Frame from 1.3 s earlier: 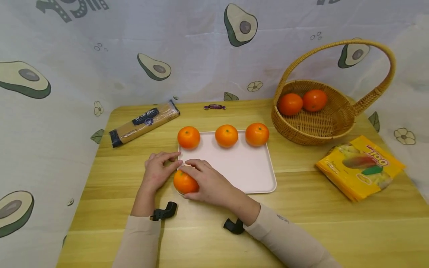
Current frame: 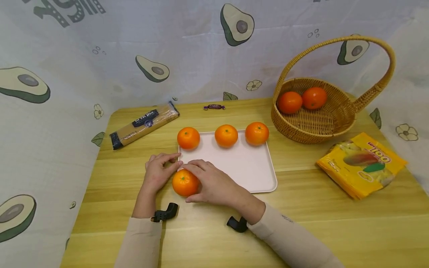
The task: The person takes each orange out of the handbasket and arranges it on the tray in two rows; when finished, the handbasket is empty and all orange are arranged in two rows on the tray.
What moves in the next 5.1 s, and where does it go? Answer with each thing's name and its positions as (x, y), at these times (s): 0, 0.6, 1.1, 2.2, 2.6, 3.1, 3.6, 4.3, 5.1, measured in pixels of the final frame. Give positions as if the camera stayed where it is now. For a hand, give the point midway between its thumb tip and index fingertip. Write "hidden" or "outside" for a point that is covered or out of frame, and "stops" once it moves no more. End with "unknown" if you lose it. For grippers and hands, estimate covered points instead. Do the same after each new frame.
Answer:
right hand: (191, 184) (230, 150) (278, 127) (322, 100) (322, 99) (321, 99) (320, 99) (322, 99) (330, 94)

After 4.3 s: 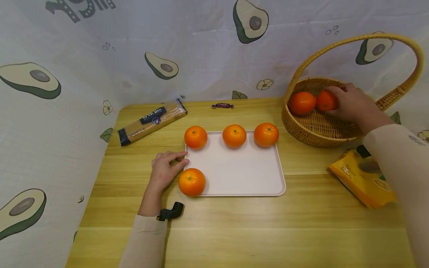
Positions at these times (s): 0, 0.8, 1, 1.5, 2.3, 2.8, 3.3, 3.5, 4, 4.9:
orange: (328, 100) (338, 95) (336, 93) (311, 111) (276, 145) (252, 166) (237, 174) (236, 176) (237, 181) (235, 180)
right hand: (338, 100) (347, 95) (345, 96) (318, 113) (282, 150) (259, 169) (243, 174) (243, 176) (243, 181) (242, 181)

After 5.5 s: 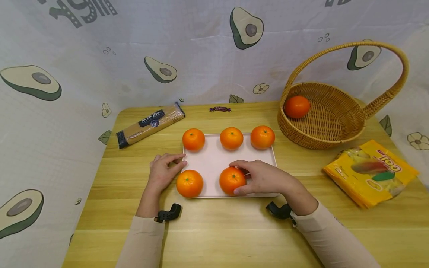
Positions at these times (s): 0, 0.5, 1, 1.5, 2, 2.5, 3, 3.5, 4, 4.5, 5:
right hand: (239, 181) (240, 179) (254, 163) (291, 138) (312, 117) (307, 108) (301, 107) (300, 106) (300, 106) (301, 106) (306, 106)

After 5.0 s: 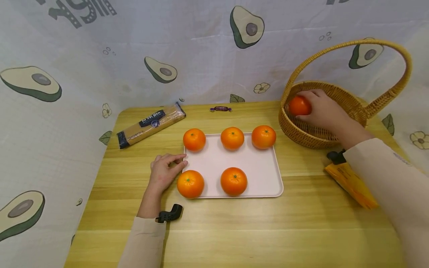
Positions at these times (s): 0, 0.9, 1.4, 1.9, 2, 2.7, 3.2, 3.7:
orange: (300, 106) (308, 121) (294, 146) (278, 161) (276, 162) (269, 171) (268, 178) (269, 179)
right hand: (307, 105) (314, 123) (300, 148) (285, 161) (282, 161) (278, 170) (277, 180) (279, 179)

